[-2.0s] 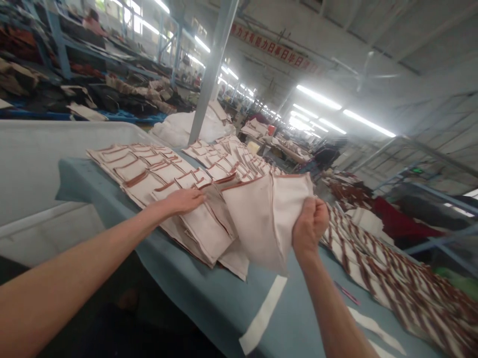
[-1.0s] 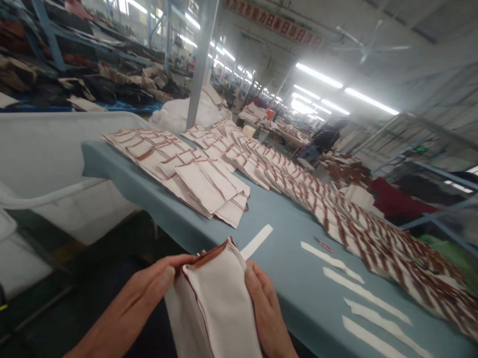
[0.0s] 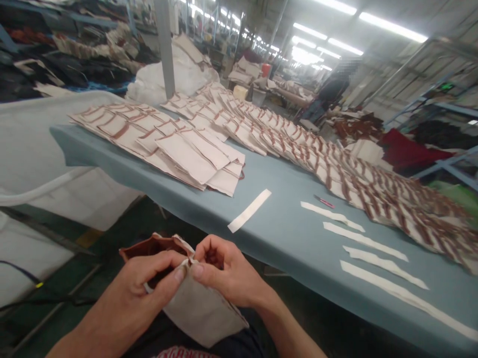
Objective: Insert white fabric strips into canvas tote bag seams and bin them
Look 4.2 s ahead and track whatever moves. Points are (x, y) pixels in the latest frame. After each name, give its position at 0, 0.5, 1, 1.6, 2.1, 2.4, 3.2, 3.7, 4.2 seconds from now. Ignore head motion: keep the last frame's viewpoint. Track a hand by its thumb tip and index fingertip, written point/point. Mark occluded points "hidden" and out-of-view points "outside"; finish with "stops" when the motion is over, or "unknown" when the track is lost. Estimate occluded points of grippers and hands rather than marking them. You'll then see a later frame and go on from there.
cream canvas tote bag with brown lining: (190, 293) (182, 310) (165, 293) (162, 295) (184, 288) (195, 285) (214, 263) stops
left hand: (183, 270)/(186, 285) (188, 283)/(187, 299) (182, 280)/(180, 302) (179, 270)/(180, 297) unknown
right hand: (173, 281)/(197, 266) (175, 285)/(197, 283) (180, 285)/(188, 292) (184, 305)/(186, 303) (236, 246)/(238, 241) (235, 229)/(235, 223) (243, 215)/(241, 221) (241, 216)/(246, 226) (250, 217)/(252, 228)

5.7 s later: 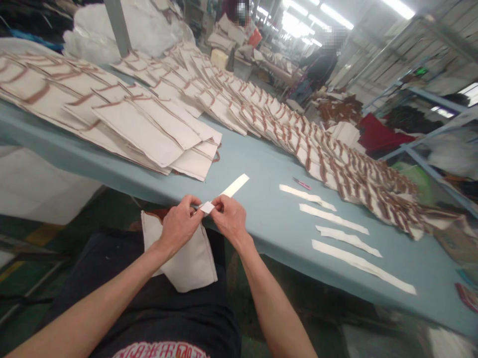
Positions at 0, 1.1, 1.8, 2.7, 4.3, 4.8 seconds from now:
cream canvas tote bag with brown lining: (183, 256) (176, 266) (176, 262) (175, 258) (156, 292) (150, 280)
white fabric strip: (224, 195) (222, 196) (224, 189) (219, 193) (182, 267) (155, 277)
left hand: (202, 208)/(199, 207) (196, 217)/(197, 212) (199, 219)/(205, 210) (199, 217)/(206, 207) (172, 251)/(188, 248) (179, 285)/(183, 309)
right hand: (210, 207)/(213, 209) (215, 201)/(217, 210) (250, 170)/(248, 177) (302, 130)/(300, 136) (205, 276)/(198, 287) (169, 275)/(166, 279)

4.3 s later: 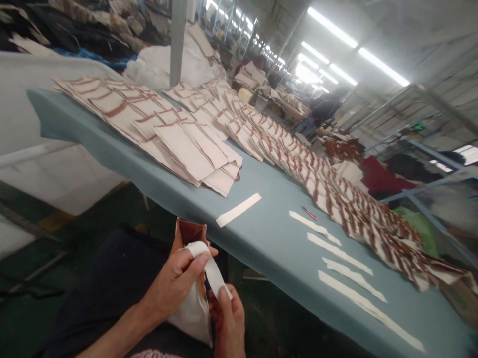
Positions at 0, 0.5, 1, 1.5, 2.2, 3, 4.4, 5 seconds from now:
cream canvas tote bag with brown lining: (190, 288) (187, 276) (183, 277) (169, 284) (168, 283) (153, 291) (158, 287) (154, 294)
white fabric strip: (212, 271) (203, 273) (203, 270) (199, 270) (190, 289) (184, 289) (187, 284) (172, 306)
left hand: (209, 253)/(215, 255) (213, 285)/(211, 310) (209, 286)/(208, 311) (159, 269)/(154, 303) (173, 273)/(156, 301) (174, 267)/(162, 299) (176, 276)/(171, 290) (173, 291)/(179, 303)
right hand: (224, 286)/(212, 297) (211, 273)/(205, 276) (200, 259)/(191, 275) (201, 256)/(195, 279) (195, 282)/(192, 302) (176, 279)/(180, 300) (181, 272)/(183, 292) (183, 271)/(179, 299)

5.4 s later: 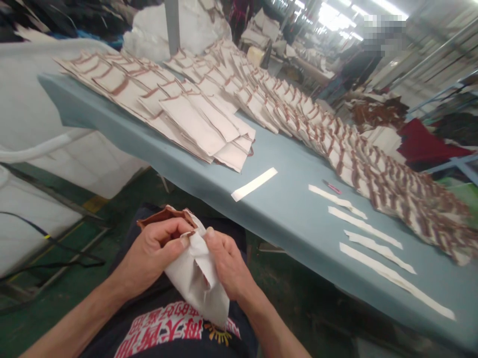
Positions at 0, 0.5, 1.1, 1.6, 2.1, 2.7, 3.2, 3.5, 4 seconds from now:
cream canvas tote bag with brown lining: (190, 266) (193, 276) (164, 290) (157, 289) (164, 288) (166, 288) (161, 292) (158, 290) (172, 300)
white fabric strip: (208, 271) (214, 281) (187, 300) (176, 297) (171, 298) (178, 301) (177, 307) (174, 306) (176, 314)
left hand: (193, 239)/(189, 250) (197, 238)/(191, 251) (171, 246)/(168, 269) (155, 244)/(157, 253) (143, 243)/(173, 251) (148, 241)/(175, 251) (150, 249)/(168, 239) (156, 228)/(156, 250) (164, 240)/(154, 260)
right hand: (200, 229)/(203, 259) (229, 259)/(235, 268) (152, 273)/(202, 252) (144, 256)/(187, 247) (152, 244)/(186, 254) (191, 248)/(189, 259) (146, 276)/(197, 262) (148, 266)/(186, 260) (157, 266)/(183, 260)

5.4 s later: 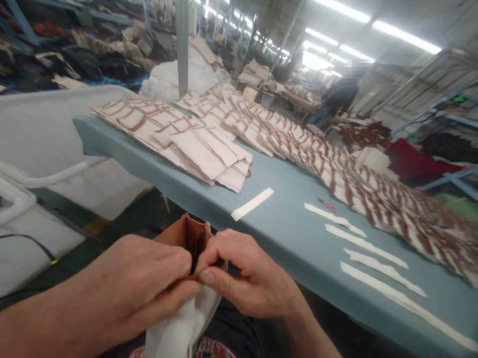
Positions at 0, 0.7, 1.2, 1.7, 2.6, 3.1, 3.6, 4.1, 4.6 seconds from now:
cream canvas tote bag with brown lining: (183, 298) (178, 290) (204, 288) (186, 289) (180, 299) (176, 302) (175, 299) (174, 300) (178, 301)
right hand: (191, 279)/(201, 288) (211, 246)/(211, 257) (213, 243)/(226, 259) (214, 236)/(217, 251) (194, 257)/(212, 258) (185, 266)/(212, 261) (200, 251)/(201, 260) (208, 242)/(207, 259) (209, 243)/(209, 254)

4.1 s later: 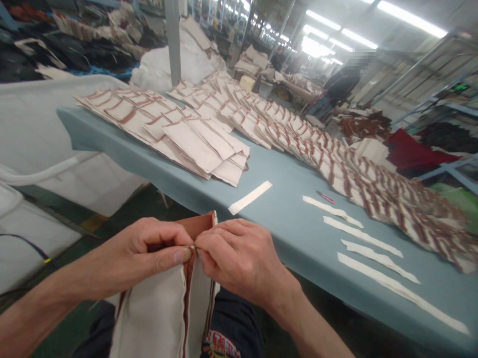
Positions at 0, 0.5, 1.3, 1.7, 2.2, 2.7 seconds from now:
cream canvas tote bag with brown lining: (166, 300) (170, 301) (181, 309) (188, 303) stops
left hand: (189, 252)/(172, 270) (187, 246)/(169, 263) (190, 244)/(190, 257) unknown
right hand: (202, 239)/(201, 256) (203, 240)/(203, 251) (202, 254)/(214, 252) (200, 266)/(211, 257) (198, 264)/(205, 258) (197, 271)/(202, 274)

